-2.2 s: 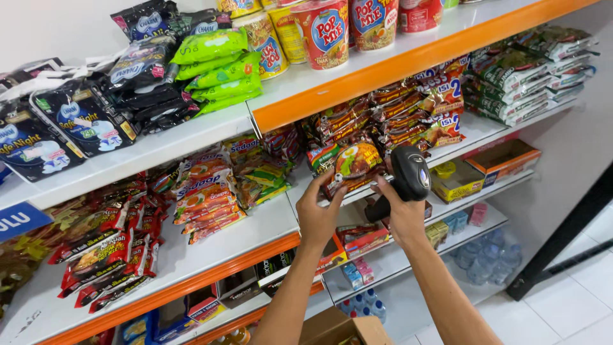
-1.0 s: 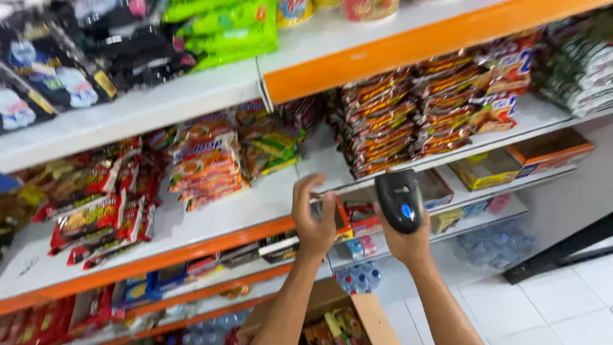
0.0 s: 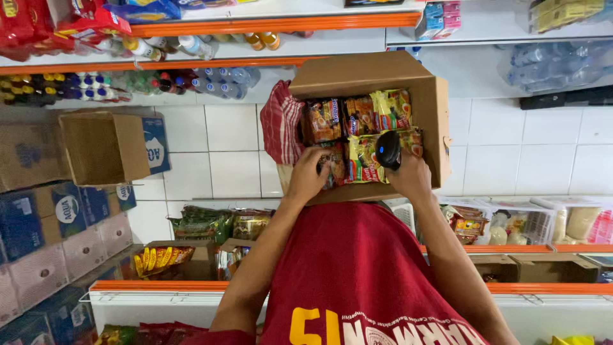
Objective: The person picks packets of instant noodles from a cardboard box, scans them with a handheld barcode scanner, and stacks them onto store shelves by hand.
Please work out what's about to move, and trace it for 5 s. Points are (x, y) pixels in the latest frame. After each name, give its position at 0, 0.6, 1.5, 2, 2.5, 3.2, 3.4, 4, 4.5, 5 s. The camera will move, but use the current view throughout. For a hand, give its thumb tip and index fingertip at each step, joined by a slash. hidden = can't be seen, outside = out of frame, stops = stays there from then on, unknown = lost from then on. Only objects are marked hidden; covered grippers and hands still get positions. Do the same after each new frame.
black handheld barcode scanner: (388, 150) (395, 162) (387, 155) (385, 139) (390, 129) (388, 129) (370, 149) (323, 176) (371, 127) (358, 115)
red and black noodle packet: (331, 165) (331, 165) (329, 153) (346, 160) (323, 137) (307, 135) (286, 120) (280, 120) (302, 144) (307, 166)
left hand: (329, 164)/(325, 152) (358, 160)/(345, 134) (327, 159)/(314, 147) (310, 175)/(315, 180) (307, 158)/(292, 127) (294, 158)/(290, 132) (281, 144)/(272, 123) (278, 143)/(265, 125) (294, 171)/(281, 158) (267, 174)/(251, 132)
right hand: (385, 166)/(395, 159) (391, 177)/(399, 166) (374, 165)/(377, 166) (390, 141)/(365, 138) (362, 142)/(371, 127) (358, 144)/(369, 130) (352, 160)/(354, 149) (310, 194)/(321, 171) (354, 144)/(359, 123) (342, 157)/(346, 125)

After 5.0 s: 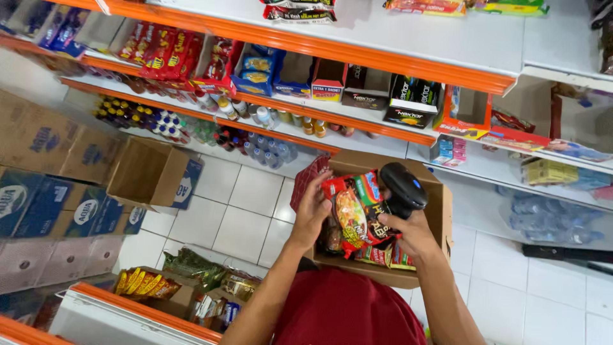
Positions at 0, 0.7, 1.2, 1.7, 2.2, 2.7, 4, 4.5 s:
black handheld barcode scanner: (402, 189) (380, 140) outside outside outside outside (425, 256) (438, 260)
red and black noodle packet: (358, 211) (318, 130) outside outside outside outside hidden hidden
left hand: (331, 203)/(325, 173) (302, 150)/(288, 109) (271, 0)/outside outside outside outside (360, 215)/(358, 213) (393, 250)/(383, 235)
right hand: (381, 218)/(390, 194) (344, 151)/(362, 134) (314, 6)/(334, 2) outside outside outside (410, 253)/(410, 253) (433, 261)/(425, 254)

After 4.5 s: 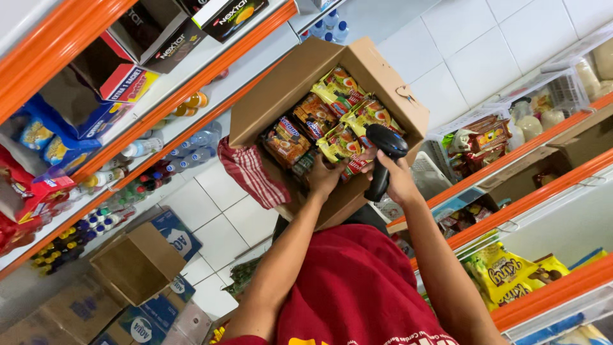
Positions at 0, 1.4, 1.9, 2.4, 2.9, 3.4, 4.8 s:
black handheld barcode scanner: (385, 145) (338, 146) (245, 179) (213, 238) (191, 268) (195, 251) outside
yellow noodle packet: (343, 149) (289, 177) (191, 214) (116, 236) (114, 245) (93, 273) outside
left hand: (348, 161)/(331, 152) (247, 180)/(273, 163) (192, 229)/(182, 200) (128, 244)/(123, 217) (129, 251)/(122, 228) (137, 272)/(120, 258) outside
right hand: (381, 152)/(371, 148) (317, 174)/(317, 153) (231, 207)/(231, 177) (208, 256)/(215, 249) (190, 288)/(198, 277) (184, 276)/(185, 253) outside

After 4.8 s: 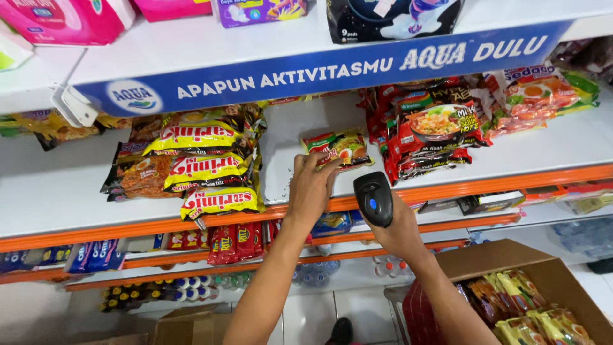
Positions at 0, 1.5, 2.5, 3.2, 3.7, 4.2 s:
black handheld barcode scanner: (374, 198) outside outside outside (518, 317) (519, 304)
yellow noodle packet: (337, 150) hidden hidden hidden hidden (342, 126)
yellow noodle packet: (522, 334) (522, 334) (524, 328) (538, 300) (508, 339) (453, 281)
left hand: (335, 172)/(341, 160) (511, 325)/(511, 321) (530, 305)/(529, 299) (525, 312)/(527, 307) (509, 338)/(519, 342) (420, 272)/(434, 268)
right hand: (364, 213)/(372, 194) outside outside outside (509, 321)/(492, 316) (481, 299)/(491, 292)

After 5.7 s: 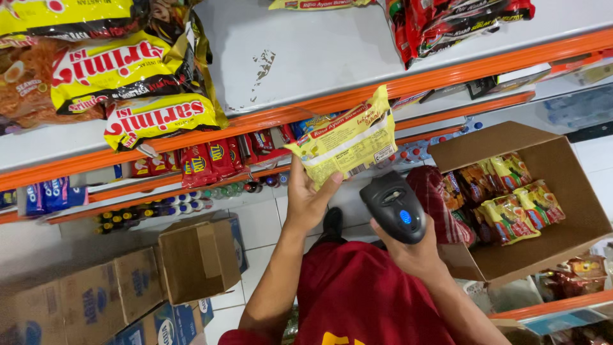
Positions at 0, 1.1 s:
black handheld barcode scanner: (394, 206) (345, 122)
yellow noodle packet: (345, 141) (322, 54)
left hand: (339, 175)/(319, 139) (316, 95)/(307, 58)
right hand: (372, 223)/(377, 211) (347, 138)/(349, 103)

